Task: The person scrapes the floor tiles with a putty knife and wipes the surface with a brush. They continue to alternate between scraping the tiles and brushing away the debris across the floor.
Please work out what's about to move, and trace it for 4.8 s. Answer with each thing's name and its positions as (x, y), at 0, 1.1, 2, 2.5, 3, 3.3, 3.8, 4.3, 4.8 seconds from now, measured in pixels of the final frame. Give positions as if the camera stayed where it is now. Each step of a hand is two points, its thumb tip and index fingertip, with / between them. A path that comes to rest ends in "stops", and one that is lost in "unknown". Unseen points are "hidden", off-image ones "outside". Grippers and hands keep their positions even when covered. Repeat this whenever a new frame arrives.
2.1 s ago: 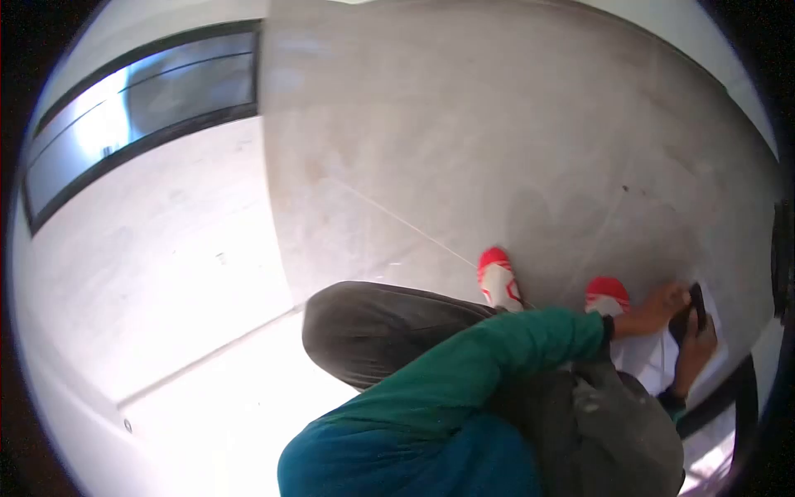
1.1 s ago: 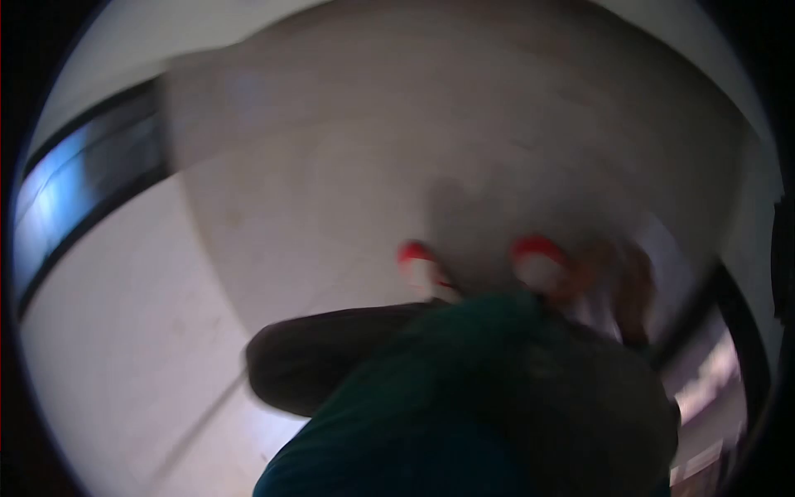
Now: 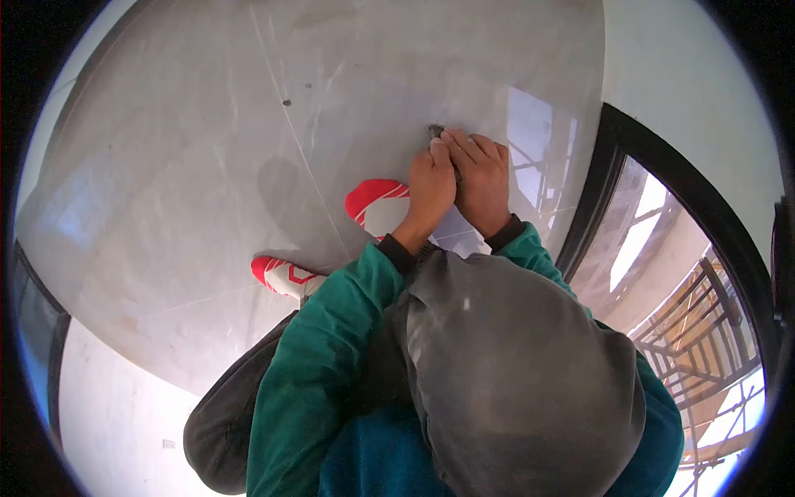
wide metal putty knife: (439, 134) (395, 120) (447, 72) (378, 63) (370, 62) (348, 90) (360, 61) (291, 26) (220, 74)
yellow-handled paint brush: (532, 256) (532, 256) (532, 256) (532, 256) (532, 256) (532, 256) (532, 256) (532, 256) (548, 224)
left hand: (443, 154)/(445, 154) (400, 122)/(417, 134) (471, 115)/(430, 86) (395, 95)/(375, 78) (384, 97)/(367, 78) (347, 93)/(377, 96) (335, 67)/(381, 74) (267, 96)/(248, 82) (237, 120)/(242, 74)
right hand: (447, 170)/(445, 141) (413, 146)/(404, 119) (447, 76)/(458, 96) (371, 72)/(386, 75) (372, 70)/(390, 84) (369, 114)/(362, 85) (368, 61)/(372, 43) (283, 32)/(312, 18) (528, 244)/(543, 238)

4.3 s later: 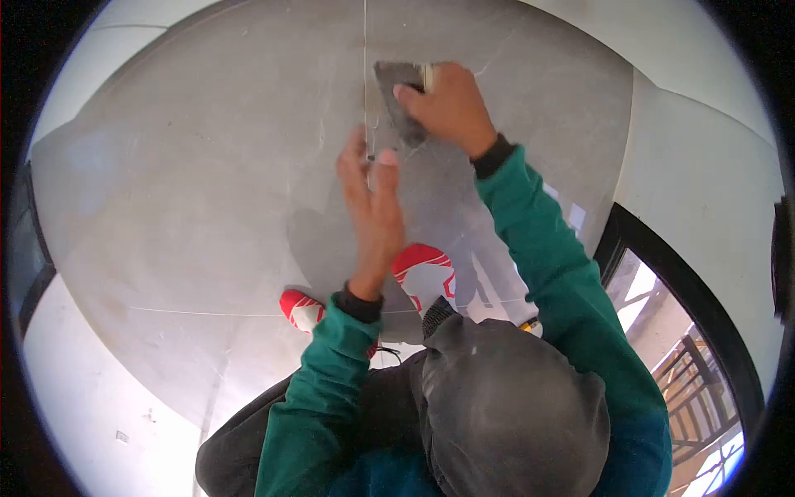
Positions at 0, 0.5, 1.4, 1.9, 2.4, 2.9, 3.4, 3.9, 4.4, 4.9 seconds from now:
wide metal putty knife: (402, 92) (344, 114) (204, 248) (212, 279) (203, 327) (189, 344) (185, 364) (189, 372) (193, 379) (198, 386)
yellow-handled paint brush: (528, 326) (549, 301) (590, 247) (213, 144) (640, 163) (515, 21) (250, 142) (570, 54) (465, 98) (513, 108)
left hand: (387, 155)/(359, 131) (347, 163)/(363, 123) (217, 269)/(210, 219) (223, 301)/(214, 247) (214, 346)/(203, 305) (200, 363)/(184, 322) (195, 382)/(176, 343) (243, 406)/(230, 385) (224, 405)/(208, 383) (212, 393)/(196, 368)
right hand: (397, 95)/(418, 90) (532, 320)/(545, 315) (580, 255)/(589, 239) (210, 158)/(214, 140) (631, 151)/(642, 141) (514, 20)/(535, 3) (252, 119)/(223, 102) (562, 60)/(576, 43) (471, 94)/(468, 69) (514, 99)/(516, 79)

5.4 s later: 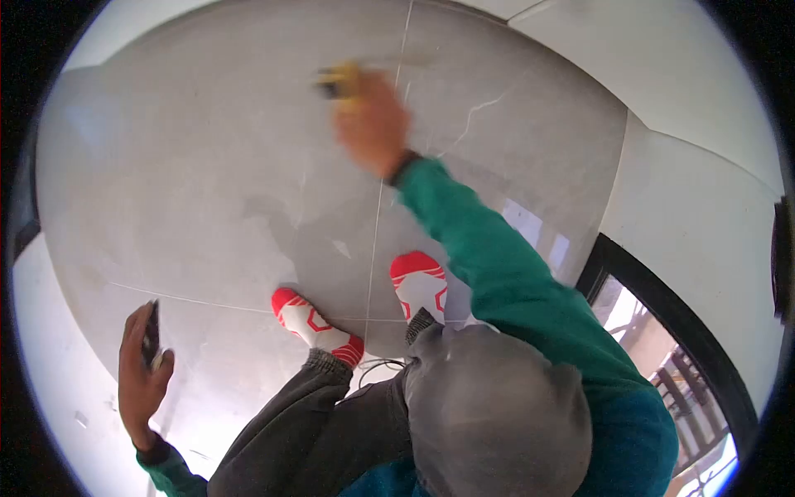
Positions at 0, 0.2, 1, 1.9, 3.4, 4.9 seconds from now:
wide metal putty knife: (150, 335) (139, 332) (169, 339) (413, 280) (532, 299) (533, 270)
yellow-handled paint brush: (345, 83) (298, 45) (575, 177) (512, 275) (525, 318) (525, 318)
left hand: (163, 361)/(150, 307) (157, 359)/(140, 296) (185, 361)/(171, 313) (423, 307)/(427, 255) (511, 322)/(508, 303) (528, 311)/(515, 266)
right hand: (344, 109)/(353, 77) (298, 73)/(313, 28) (560, 176)/(560, 160) (508, 282)/(513, 269) (542, 292)/(540, 293) (525, 271)/(521, 275)

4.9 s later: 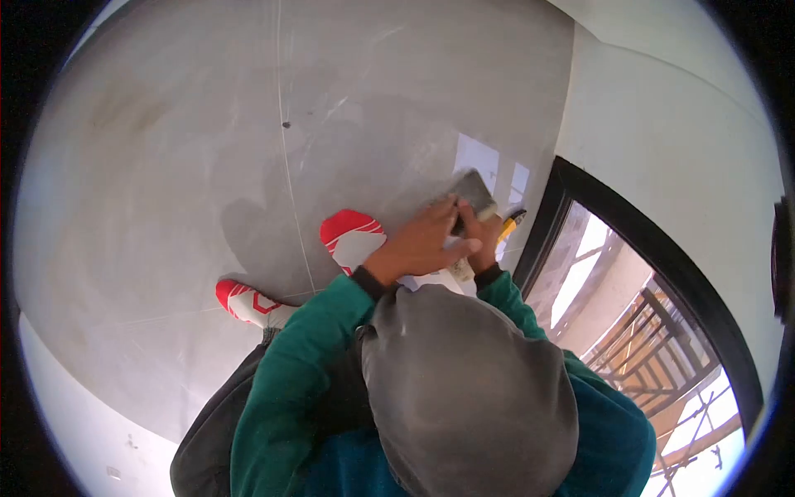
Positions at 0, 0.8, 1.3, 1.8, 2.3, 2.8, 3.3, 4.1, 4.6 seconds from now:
wide metal putty knife: (473, 199) (494, 179) (361, 98) (339, 111) (329, 113) (320, 117) (296, 122) (321, 151) (313, 199)
left hand: (473, 245)/(451, 197) (497, 235)/(474, 185) (387, 169)/(344, 117) (376, 174)/(323, 127) (349, 167)/(313, 126) (346, 170)/(305, 130) (322, 172)/(285, 139) (339, 179)/(311, 149) (318, 213)/(320, 176)
right hand: (465, 200)/(462, 205) (485, 185)/(484, 187) (363, 114)/(372, 114) (334, 118)/(342, 124) (327, 119)/(342, 127) (317, 124)/(330, 132) (291, 127)/(306, 136) (334, 191)/(329, 162) (476, 245)/(490, 243)

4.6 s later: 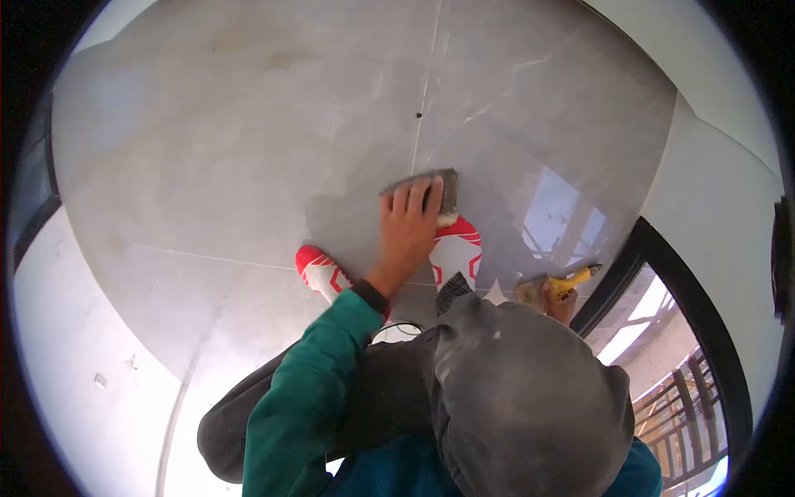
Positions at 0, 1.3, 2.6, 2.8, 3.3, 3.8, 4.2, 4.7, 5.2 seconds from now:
wide metal putty knife: (429, 196) (433, 214) (535, 143) (453, 126) (475, 181) (531, 150) (519, 131) (462, 110) (443, 115)
yellow-handled paint brush: (558, 287) (453, 98) (590, 215) stops
left hand: (428, 211)/(441, 177) (431, 238)/(446, 203) (347, 102)/(322, 76) (431, 139)/(414, 118) (334, 116)/(353, 121) (532, 198)/(515, 153) (534, 175)/(499, 126) (489, 164)/(451, 114) (467, 170)/(432, 120)
right hand: (550, 284)/(561, 285) (449, 116)/(465, 90) (532, 157)/(542, 154) (462, 139)/(470, 139) (480, 187)/(479, 180) (524, 162)/(526, 168) (510, 136)/(516, 150) (460, 118)/(466, 130) (443, 123)/(449, 137)

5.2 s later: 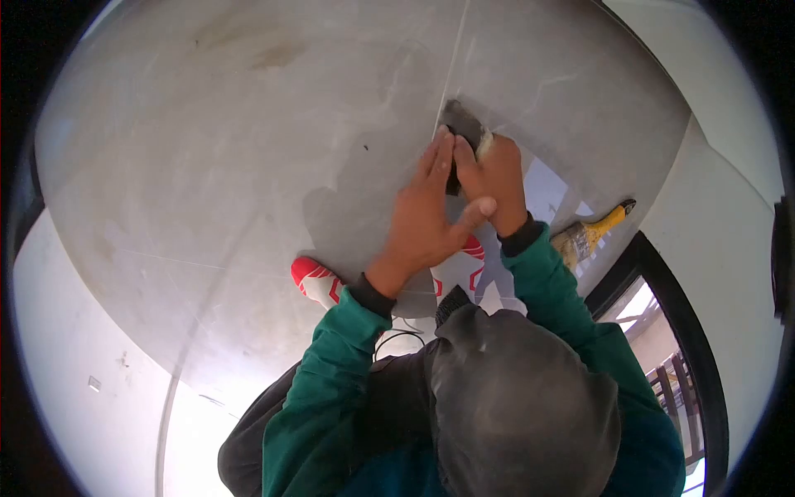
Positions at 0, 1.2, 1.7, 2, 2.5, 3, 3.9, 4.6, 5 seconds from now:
wide metal putty knife: (465, 134) (146, 217) (262, 121) (302, 199) (82, 230) (129, 292) (161, 302) (151, 309) (174, 320)
yellow-handled paint brush: (591, 234) (588, 239) (561, 172) (550, 206) (614, 159) (108, 82) (123, 93) (93, 54) outside
left hand: (491, 206)/(452, 139) (151, 238)/(148, 207) (268, 147)/(263, 130) (286, 190)/(284, 170) (83, 239)/(88, 231) (134, 312)/(129, 298) (155, 314)/(160, 303) (150, 321)/(150, 307) (167, 331)/(178, 321)
right hand: (462, 142)/(465, 155) (574, 235)/(578, 227) (534, 178)/(551, 141) (523, 197)/(538, 164) (579, 143)/(597, 129) (115, 106)/(118, 89) (114, 93)/(103, 78) (102, 66)/(106, 53) outside

